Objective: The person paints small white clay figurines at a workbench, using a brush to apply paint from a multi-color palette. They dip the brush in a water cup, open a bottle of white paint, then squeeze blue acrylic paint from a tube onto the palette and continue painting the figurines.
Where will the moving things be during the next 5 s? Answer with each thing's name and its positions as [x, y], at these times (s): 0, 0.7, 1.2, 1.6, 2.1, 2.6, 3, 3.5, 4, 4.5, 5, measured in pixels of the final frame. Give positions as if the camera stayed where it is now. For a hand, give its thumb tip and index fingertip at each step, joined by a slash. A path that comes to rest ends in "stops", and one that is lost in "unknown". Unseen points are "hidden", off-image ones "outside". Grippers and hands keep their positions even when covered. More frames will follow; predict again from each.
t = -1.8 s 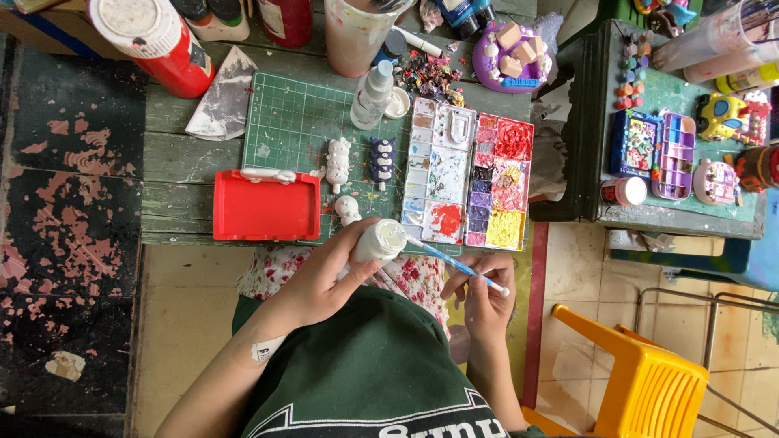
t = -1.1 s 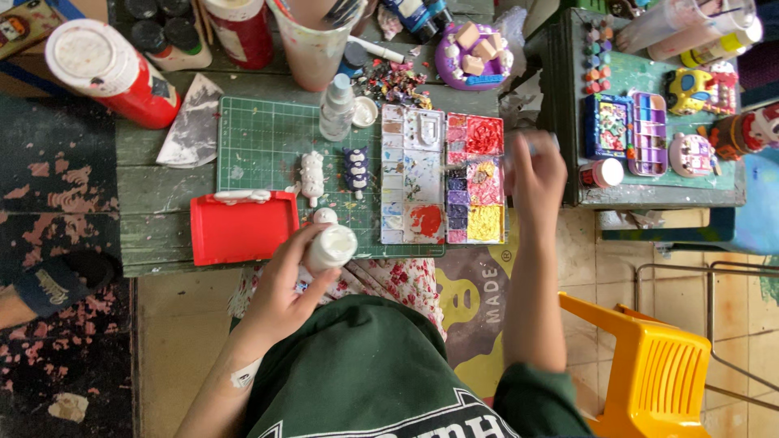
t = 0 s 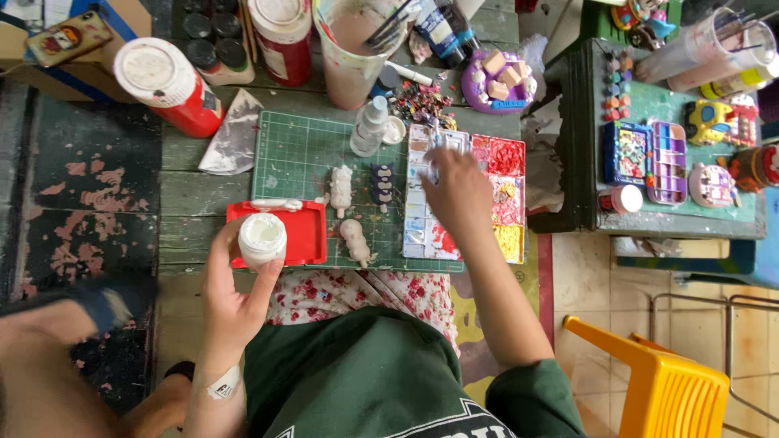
small white paint bottle: [262, 240] [343, 252] [356, 261] [361, 286] [371, 302] [287, 327] [343, 273] [334, 251] [331, 244] [352, 211] [342, 213]
white bottle lid: [393, 130] [385, 234] [380, 259] [387, 284] [393, 291] [319, 326] [358, 256] [351, 239] [352, 237] [373, 210] hidden
left hand: [278, 258]/[248, 220] [350, 273]/[335, 230] [362, 282]/[359, 237] [369, 299]/[372, 265] [385, 332]/[376, 286] [295, 302]/[316, 299] [351, 275]/[328, 258] [340, 251]/[323, 233] [328, 223]/[324, 228] [351, 208]/[339, 210] [344, 213]/[329, 207]
right hand: [416, 180]/[428, 161] [390, 259]/[384, 214] [381, 279]/[380, 238] [395, 301]/[386, 272] [396, 310]/[390, 276] [330, 346]/[314, 320] [365, 249]/[347, 243] [362, 243]/[351, 229] [352, 251]/[362, 220] [384, 219]/[380, 211] [370, 207]/[361, 216]

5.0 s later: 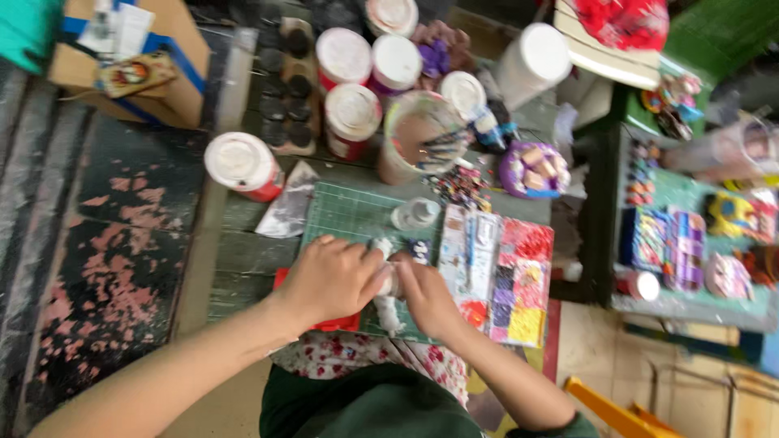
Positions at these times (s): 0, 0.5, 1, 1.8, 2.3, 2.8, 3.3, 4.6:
small white paint bottle: [383, 280] [335, 238] [333, 174] [321, 154] stops
blue acrylic paint tube: [487, 127] [487, 127] [487, 127] [514, 102] [478, 286] [472, 271] [473, 280] [474, 314]
black tube cap: hidden hidden hidden hidden [424, 320] [425, 305] [423, 314] [428, 341]
left hand: [381, 274]/[366, 264] [345, 244]/[330, 225] [329, 235]/[312, 213] [326, 266]/[315, 246] [442, 328]/[422, 302] [430, 311]/[419, 289] [432, 333]/[417, 301] [419, 341]/[422, 333]
right hand: [403, 265]/[391, 270] [352, 217]/[362, 242] [341, 206]/[330, 157] [498, 138]/[529, 115] [461, 281]/[457, 268] [459, 266]/[448, 262] [463, 273]/[462, 258] [463, 302]/[459, 295]

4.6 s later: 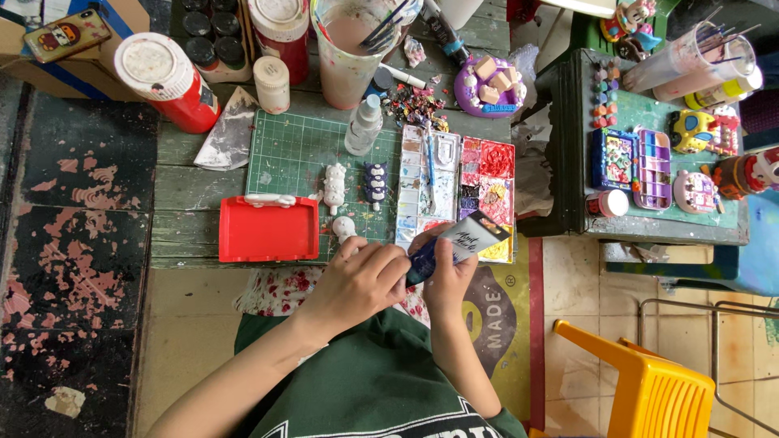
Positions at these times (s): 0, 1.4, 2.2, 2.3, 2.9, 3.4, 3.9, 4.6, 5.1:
blue acrylic paint tube: [453, 247] [442, 262] [474, 195] [456, 182] [412, 187] [378, 213] [108, 215] [158, 191] [161, 201]
black tube cap: [408, 276] [390, 296] [250, 219] [193, 196] [202, 193] stops
left hand: [399, 278]/[400, 267] [385, 271]/[390, 312] [269, 234]/[263, 210] [222, 202]/[198, 177] [213, 210]/[178, 172] [378, 260]/[375, 244] [158, 219]/[152, 207] [187, 197]/[193, 180] [207, 224]/[197, 192]
right hand: [441, 238]/[437, 233] [487, 242]/[453, 260] [521, 170]/[493, 177] [498, 156]/[466, 157] [433, 151]/[408, 163] [372, 200]/[366, 202] [417, 34]/[431, 15] [379, 32]/[379, 8] [336, 24]/[336, 5]

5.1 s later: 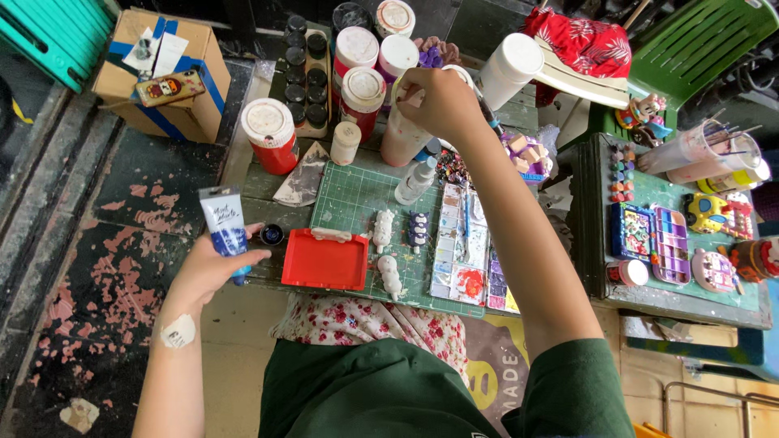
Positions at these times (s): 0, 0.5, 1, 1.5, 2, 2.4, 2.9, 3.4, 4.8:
blue acrylic paint tube: [228, 231] [254, 219] [250, 218] [246, 223] [228, 218] [194, 239] [282, 273] [337, 277] [325, 294]
black tube cap: [271, 234] [275, 233] [275, 228] [273, 229] [262, 226] [255, 243] [331, 279] [389, 294] [395, 309]
thin gray-blue paintbrush: hidden hidden [474, 65] [469, 75] [453, 91] [482, 93] [485, 193] [488, 278] [471, 355]
red paintbrush: hidden [416, 94] [433, 101] stops
left hand: [263, 255]/[258, 227] [272, 249]/[262, 224] [274, 244]/[256, 222] [270, 243]/[255, 226] [261, 239]/[245, 222] [238, 258]/[228, 240] [308, 294]/[308, 270] [366, 308]/[362, 285] [375, 328]/[358, 303]
right hand: [403, 106]/[405, 93] [424, 68]/[435, 59] [526, 31]/[523, 34] [522, 42]/[519, 44] [461, 68]/[445, 72] [509, 94]/[510, 98] [548, 180]/[526, 188] [508, 276]/[500, 280] [469, 345]/[470, 344]

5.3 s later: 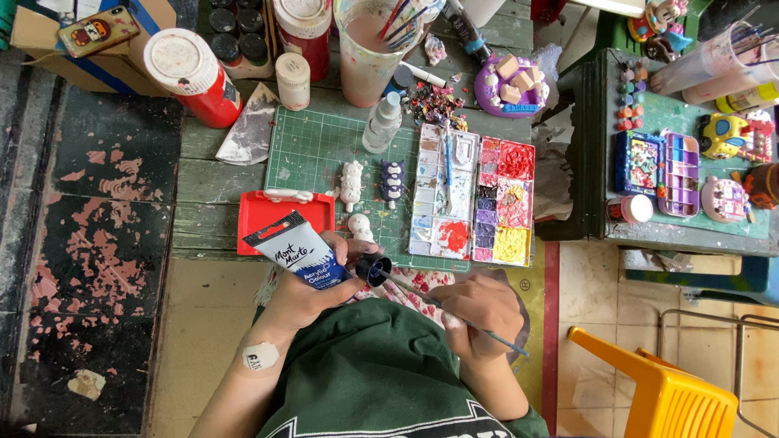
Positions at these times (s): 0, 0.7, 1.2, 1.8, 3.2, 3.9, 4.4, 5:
blue acrylic paint tube: [303, 257] [301, 253] [290, 257] [278, 252] [282, 252] stops
black tube cap: [374, 269] [371, 268] [359, 269] [349, 262] stops
thin gray-blue paintbrush: [456, 314] [494, 280] [492, 261] [473, 264] [472, 262] [476, 262] [482, 256] [481, 255]
left hand: [359, 287]/[341, 263] [354, 286]/[337, 262] [344, 288]/[328, 264] [333, 282]/[317, 258] [337, 283]/[323, 260] stops
right hand: [444, 299]/[448, 303] [502, 274]/[492, 272] [516, 258]/[504, 258] [484, 262]/[478, 259] [481, 257]/[478, 257] [487, 259]/[483, 257] [501, 256]/[493, 254] [499, 255]/[492, 253]

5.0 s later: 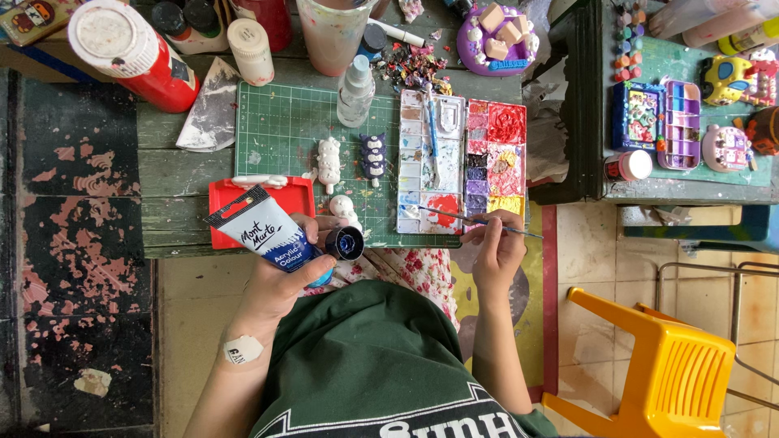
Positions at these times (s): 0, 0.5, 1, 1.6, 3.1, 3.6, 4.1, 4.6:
blue acrylic paint tube: [269, 234] [279, 236] [288, 244] [292, 248] [260, 235] stops
black tube cap: [344, 242] [353, 245] [361, 258] [365, 260] [335, 241] [336, 243] stops
thin gray-blue paintbrush: [477, 221] [509, 241] [463, 291] [439, 292] [462, 240] [458, 237] [458, 233] [459, 230]
left hand: [331, 262]/[314, 241] [339, 266]/[323, 242] [345, 275]/[330, 252] [349, 276]/[333, 254] [322, 263]/[305, 239] stops
right hand: [495, 220]/[488, 218] [510, 238]/[506, 238] [465, 284]/[463, 284] [435, 283]/[442, 286] [463, 234]/[461, 231] [456, 230]/[451, 228] [454, 225]/[451, 223] [453, 220]/[450, 221]

